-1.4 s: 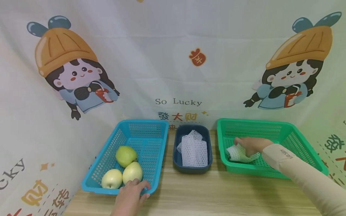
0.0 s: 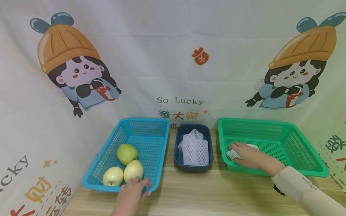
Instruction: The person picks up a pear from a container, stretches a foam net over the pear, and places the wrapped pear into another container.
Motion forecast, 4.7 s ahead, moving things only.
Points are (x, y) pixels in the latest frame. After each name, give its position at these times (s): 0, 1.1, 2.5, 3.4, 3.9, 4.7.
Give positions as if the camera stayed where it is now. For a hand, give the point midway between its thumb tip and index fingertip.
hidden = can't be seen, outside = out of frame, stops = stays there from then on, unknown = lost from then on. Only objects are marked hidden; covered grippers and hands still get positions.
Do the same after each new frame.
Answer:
left hand: (149, 185) (149, 185) (142, 156) (143, 158) (142, 165) (142, 162)
right hand: (222, 153) (225, 161) stops

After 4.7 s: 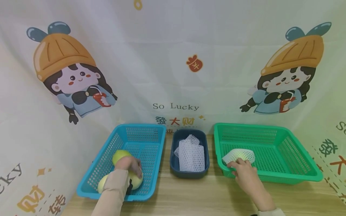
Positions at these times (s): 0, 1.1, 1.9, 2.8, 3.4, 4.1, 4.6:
yellow pear: (135, 179) (167, 167) (196, 199) stops
left hand: (138, 169) (169, 159) (196, 192) (197, 192) (192, 171) (182, 167) (182, 166)

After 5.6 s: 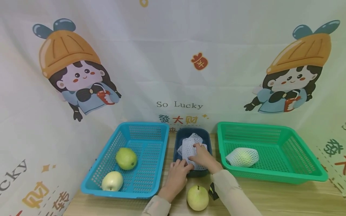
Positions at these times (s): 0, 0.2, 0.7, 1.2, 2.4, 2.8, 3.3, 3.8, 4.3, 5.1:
white foam net sleeve: (190, 152) (190, 151) (190, 151) (190, 151) (196, 147) (203, 156) (205, 166) (203, 175) (202, 179) (201, 182)
right hand: (186, 148) (187, 146) (189, 150) (192, 150) (198, 144) (205, 154) (207, 165) (204, 175) (202, 180) (200, 182)

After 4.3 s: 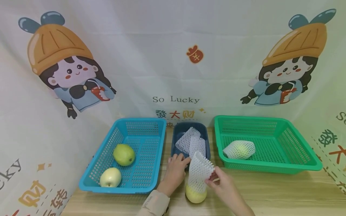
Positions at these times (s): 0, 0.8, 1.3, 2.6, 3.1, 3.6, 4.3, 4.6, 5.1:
white foam net sleeve: (200, 172) (198, 175) (198, 175) (197, 176) (197, 177) (197, 177) (196, 182) (196, 185) (196, 186)
left hand: (182, 161) (183, 159) (179, 165) (190, 179) (189, 181) (188, 180) (187, 185) (187, 187) (187, 190)
right hand: (200, 174) (198, 175) (198, 176) (193, 176) (193, 178) (194, 180) (196, 183) (196, 186) (194, 188)

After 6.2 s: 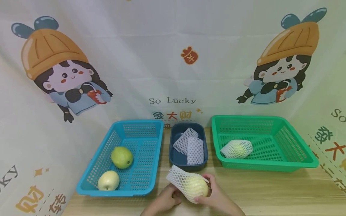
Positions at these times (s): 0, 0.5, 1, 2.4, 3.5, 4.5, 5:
yellow pear: (196, 188) (204, 189) (202, 191) (202, 192) (204, 192) stops
white foam net sleeve: (188, 184) (194, 188) (192, 192) (194, 193) (199, 192) stops
left hand: (178, 190) (172, 183) (173, 190) (175, 192) (179, 190) stops
right hand: (192, 180) (198, 179) (197, 180) (199, 184) (210, 183) (204, 176) (200, 178)

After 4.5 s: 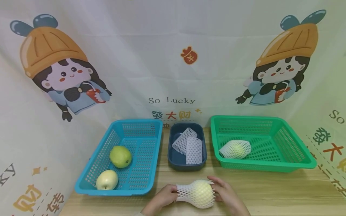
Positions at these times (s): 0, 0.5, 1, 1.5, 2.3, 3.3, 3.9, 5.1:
yellow pear: (202, 194) (202, 194) (201, 197) (200, 195) (197, 188) stops
right hand: (203, 176) (199, 178) (200, 180) (204, 177) (198, 185) (200, 181) (205, 176) (201, 180)

